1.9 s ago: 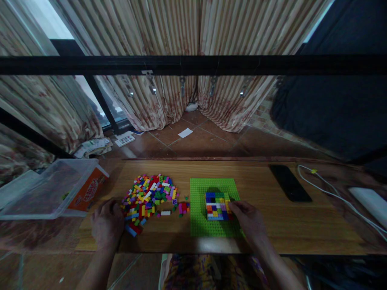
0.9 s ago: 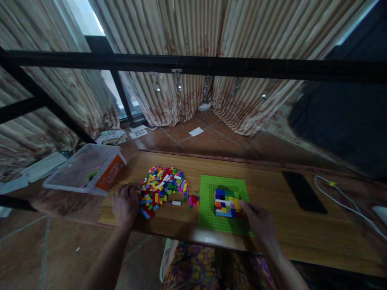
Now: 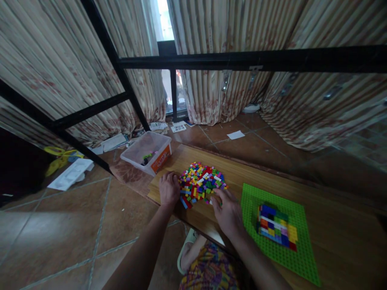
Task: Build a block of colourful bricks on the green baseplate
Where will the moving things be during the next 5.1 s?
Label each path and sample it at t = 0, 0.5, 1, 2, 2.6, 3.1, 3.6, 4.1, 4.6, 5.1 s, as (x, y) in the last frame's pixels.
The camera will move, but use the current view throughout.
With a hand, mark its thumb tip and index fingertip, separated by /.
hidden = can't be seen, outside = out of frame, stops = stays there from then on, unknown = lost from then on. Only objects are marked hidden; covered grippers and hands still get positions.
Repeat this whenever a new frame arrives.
green baseplate with colourful brick block: (276, 227) (276, 227) (276, 227) (276, 227) (276, 227) (276, 227) (272, 214) (278, 211) stops
small lime green brick: hidden (210, 197) (294, 250) (294, 241) (292, 241) (291, 237) hidden hidden hidden hidden
red brick: (233, 205) (233, 205) (233, 205) (233, 205) (233, 205) (233, 205) (233, 205) (233, 205) (225, 202) (242, 201)
right hand: (213, 197)/(211, 192) (211, 198)/(209, 198) (301, 252)/(295, 243) (298, 239)/(298, 237) (295, 239)/(297, 240) (297, 234)/(298, 228) (292, 222)/(294, 213) (238, 212)/(227, 200) (225, 204)/(222, 200) (240, 202)/(239, 199)

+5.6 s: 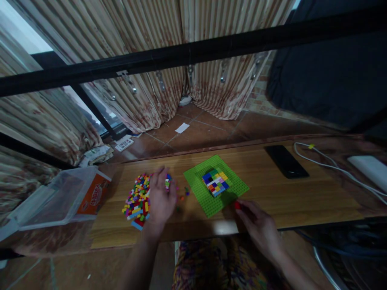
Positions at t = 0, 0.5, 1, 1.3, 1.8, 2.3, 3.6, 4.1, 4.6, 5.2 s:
green baseplate with colourful brick block: (215, 184) (218, 183) (229, 190) (229, 190) (230, 191) (230, 191) (228, 193) (221, 189) stops
red brick: (237, 206) (249, 194) (231, 182) (231, 182) (230, 182) (231, 181) (223, 179) stops
left hand: (171, 179)/(169, 169) (204, 166)/(203, 163) (216, 186)/(206, 180) (218, 196)/(206, 185) (218, 199)/(207, 188) (218, 200)/(208, 188) (232, 200)/(226, 182) (219, 197)/(211, 180) (157, 214)/(160, 206) (129, 214)/(126, 207)
right hand: (238, 209)/(235, 203) (250, 197)/(249, 191) (233, 184)/(230, 184) (234, 183)/(231, 181) (234, 184)/(232, 182) (232, 182)/(232, 178) (236, 176)/(234, 172) (241, 171)/(230, 168) (223, 184)/(222, 177) (170, 195)/(173, 193)

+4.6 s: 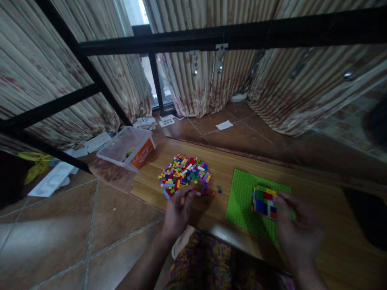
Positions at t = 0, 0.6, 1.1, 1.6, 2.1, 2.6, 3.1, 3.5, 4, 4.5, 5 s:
small lilac brick: hidden hidden (211, 180) (280, 208) (277, 198) (273, 196) (272, 197) (272, 197) hidden hidden hidden
left hand: (191, 194)/(194, 188) (164, 181)/(162, 174) (169, 178)/(164, 172) (170, 178)/(165, 173) (171, 177)/(165, 173) (171, 178)/(167, 173) (171, 178)/(168, 173) (171, 178)/(167, 173) (171, 178)/(167, 174) stops
right hand: (274, 202)/(272, 194) (202, 183)/(205, 182) (214, 182)/(208, 176) (277, 207)/(277, 202) (284, 202)/(278, 196) (277, 200)/(272, 192) (288, 198)/(288, 187) (277, 194)/(276, 188) (274, 193)/(272, 188) (280, 202)/(282, 192) (213, 204)/(208, 198)

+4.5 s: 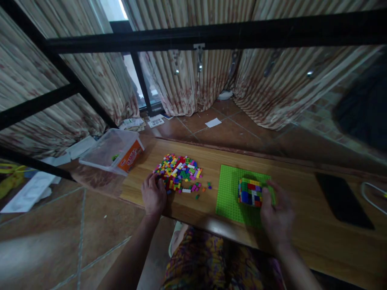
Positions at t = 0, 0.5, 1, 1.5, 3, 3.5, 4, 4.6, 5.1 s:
lime green brick: hidden hidden hidden hidden (248, 196) (193, 183) hidden hidden hidden
dark green brick: hidden hidden hidden hidden hidden hidden (183, 175) (237, 189) (265, 190)
right hand: (264, 191)/(265, 182) (203, 200)/(199, 195) (203, 201)/(199, 196) (198, 179)/(193, 175) (247, 200)/(244, 191) (194, 184)/(189, 178) (184, 178)/(182, 174) (235, 193)/(236, 186) (264, 193)/(264, 186)

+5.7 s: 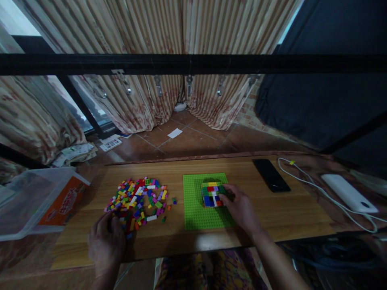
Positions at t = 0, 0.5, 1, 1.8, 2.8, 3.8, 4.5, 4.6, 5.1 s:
right hand: (222, 194)/(222, 187) (227, 194)/(224, 186) (228, 191)/(222, 180) (220, 193)/(222, 189) (223, 193)/(224, 191) (222, 190)/(222, 188) (220, 184)/(222, 185) stops

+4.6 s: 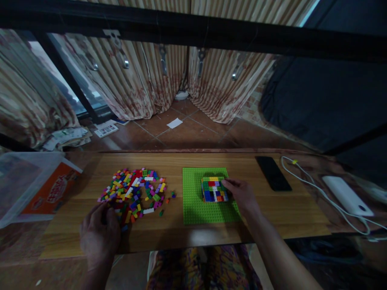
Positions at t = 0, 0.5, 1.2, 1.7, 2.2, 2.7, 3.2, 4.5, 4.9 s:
small magenta brick: hidden hidden (157, 208) (157, 208) (157, 209) (151, 202) (219, 188) (221, 188) (217, 190)
right hand: (222, 180)/(222, 181) (222, 181)/(222, 182) (175, 206)/(171, 205) (166, 205)/(165, 203) (159, 208)/(152, 209) (152, 204)/(149, 206) (218, 190)/(218, 187) (222, 185)/(222, 186) (223, 186)/(222, 186)

